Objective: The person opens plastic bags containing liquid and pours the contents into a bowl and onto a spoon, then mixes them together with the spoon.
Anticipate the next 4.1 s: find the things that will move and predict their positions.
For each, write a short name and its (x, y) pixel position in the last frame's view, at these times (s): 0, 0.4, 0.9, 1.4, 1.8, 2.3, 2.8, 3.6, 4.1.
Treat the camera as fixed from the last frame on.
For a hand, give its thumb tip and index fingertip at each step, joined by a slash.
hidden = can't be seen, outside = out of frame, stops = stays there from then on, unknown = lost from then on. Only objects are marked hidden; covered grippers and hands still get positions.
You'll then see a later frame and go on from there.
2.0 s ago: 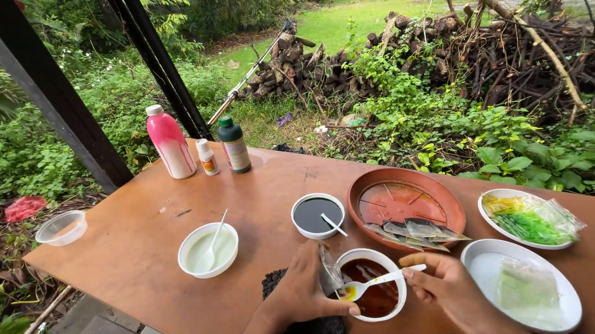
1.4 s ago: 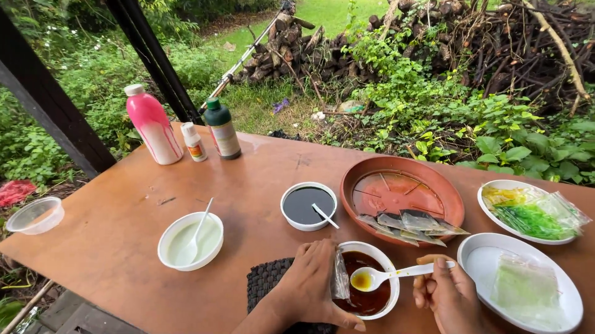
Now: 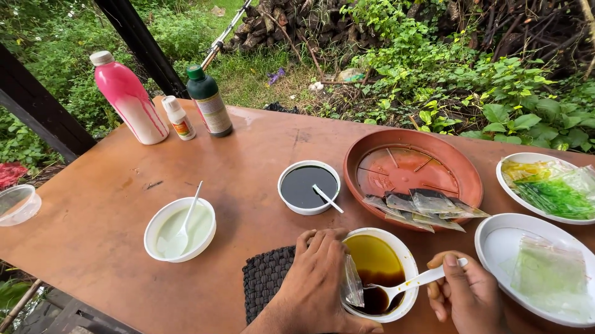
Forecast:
white plastic spoon: (411, 284) (405, 282) (405, 278) (406, 276) (412, 267) (410, 266) (414, 262) (421, 254) (407, 271)
small clear plastic bag: (351, 282) (351, 279) (338, 269) (335, 272) (336, 276) (342, 283) (352, 293) (326, 275) (345, 278)
left hand: outside/(345, 256) (381, 333)/(347, 256) (369, 289)/(336, 254) (366, 300)/(334, 258) (369, 306)/(348, 262) (374, 319)/(341, 274) (373, 333)/(353, 272) (357, 302)/(317, 266) outside/(343, 237)
right hand: (448, 255)/(431, 268) (443, 255)/(426, 265) (447, 251)/(429, 260) (451, 249)/(432, 259) (464, 243)/(442, 252) (466, 240)/(443, 249) unknown

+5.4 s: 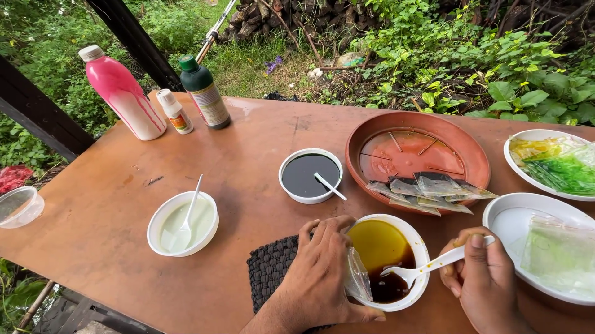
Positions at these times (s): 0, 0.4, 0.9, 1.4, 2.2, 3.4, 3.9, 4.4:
white plastic spoon: (430, 266) (412, 267) (413, 262) (414, 259) (423, 247) (409, 284) (422, 251) (423, 259)
small clear plastic bag: (357, 276) (354, 268) (353, 265) (347, 263) (349, 265) (353, 272) (347, 264) (354, 266)
left hand: (389, 324)/(350, 234) (386, 317)/(349, 226) (386, 304)/(349, 230) (379, 284)/(341, 246) (376, 288)/(353, 247) (380, 299)/(356, 249) (379, 297)/(345, 243) (381, 316)/(351, 227)
right hand: (474, 236)/(459, 247) (448, 236)/(435, 249) (451, 233)/(437, 246) (457, 232)/(440, 241) (474, 221)/(457, 231) (438, 296)/(419, 275) (473, 226)/(447, 235) (475, 228)/(445, 239)

